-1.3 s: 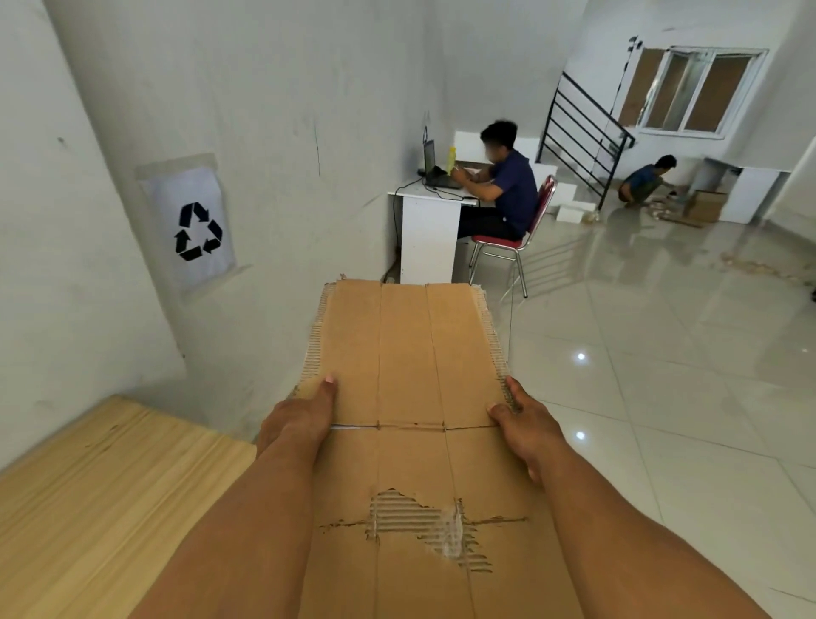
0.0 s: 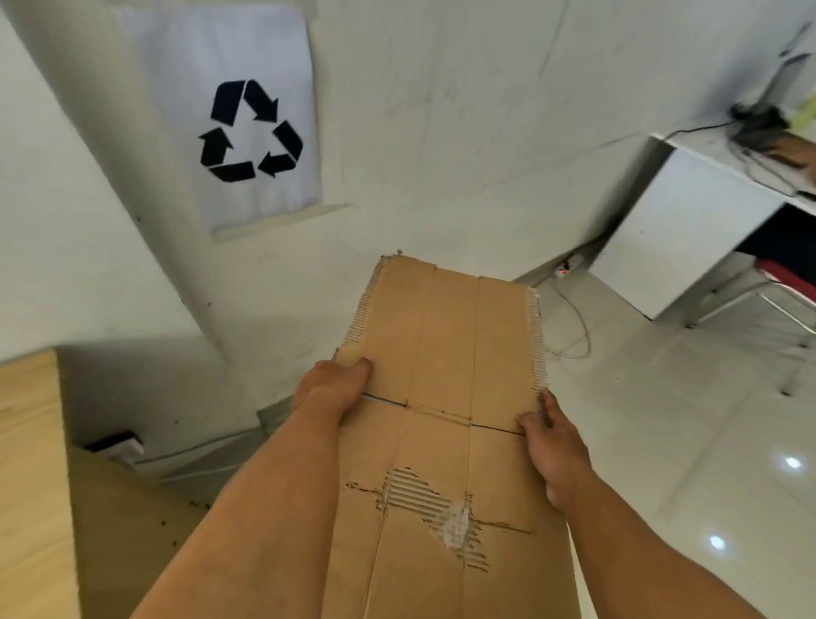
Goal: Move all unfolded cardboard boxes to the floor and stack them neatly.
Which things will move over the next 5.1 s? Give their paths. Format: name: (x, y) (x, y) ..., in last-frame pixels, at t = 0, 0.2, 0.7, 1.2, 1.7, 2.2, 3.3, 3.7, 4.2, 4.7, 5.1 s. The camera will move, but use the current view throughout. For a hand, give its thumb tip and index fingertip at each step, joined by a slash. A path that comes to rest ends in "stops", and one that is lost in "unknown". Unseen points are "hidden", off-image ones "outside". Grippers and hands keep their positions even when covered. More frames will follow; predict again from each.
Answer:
stack of flattened brown cardboard boxes: (439, 411) (445, 412) (421, 454) (389, 456) (387, 467) (390, 474) (375, 465) (372, 465) (370, 463) stops
left hand: (368, 353)/(335, 371) (388, 372)/(345, 376) (394, 444)/(361, 417) (365, 454)/(336, 436) (362, 468)/(323, 458) (367, 474)/(344, 489) (350, 512)/(348, 543) (342, 525)/(338, 574) (337, 531)/(347, 561) (334, 535)/(345, 562) (319, 473)/(307, 481)
right hand: (526, 409)/(547, 386) (519, 401)/(534, 378) (472, 443)/(482, 426) (428, 442)/(436, 427) (417, 457)/(431, 437) (418, 460)/(427, 459) (405, 454)/(415, 446) (406, 459)/(426, 460) (414, 470)/(434, 484) (428, 466)/(440, 489) (401, 427)/(409, 424)

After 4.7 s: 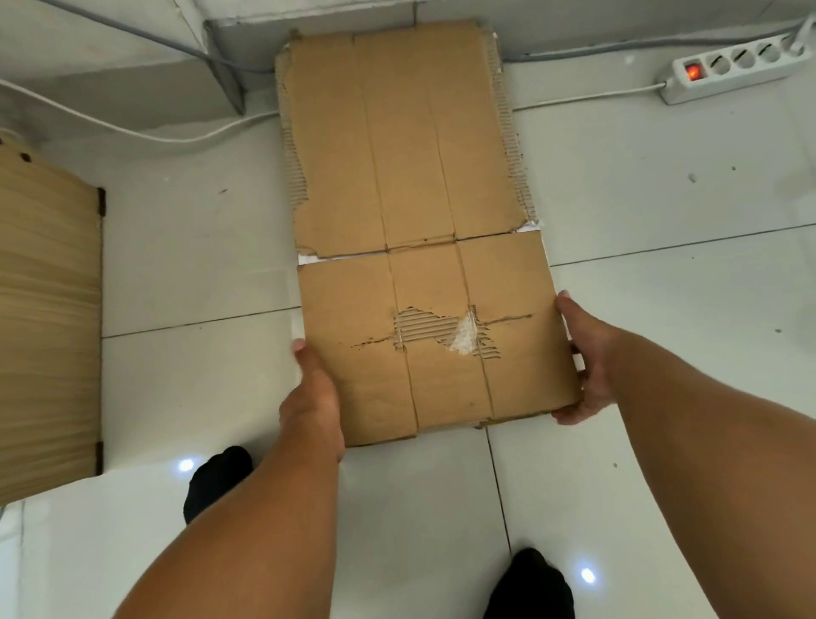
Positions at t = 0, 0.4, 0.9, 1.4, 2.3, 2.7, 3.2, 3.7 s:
stack of flattened brown cardboard boxes: (421, 235) (419, 239) (424, 254) (430, 255) (415, 238) stops
left hand: (289, 343)/(311, 397) (302, 211)/(285, 227) (329, 156)/(295, 170) (333, 156)/(277, 160) (405, 310)/(350, 282) (436, 349)/(406, 300) (425, 419)/(407, 369) (427, 398)/(404, 357)
right hand: (553, 296)/(552, 357) (524, 183)/(541, 197) (487, 143)/(504, 161) (491, 145)/(508, 158) (439, 261)/(450, 222) (479, 350)/(448, 264) (483, 353)/(460, 308) (484, 342)/(461, 308)

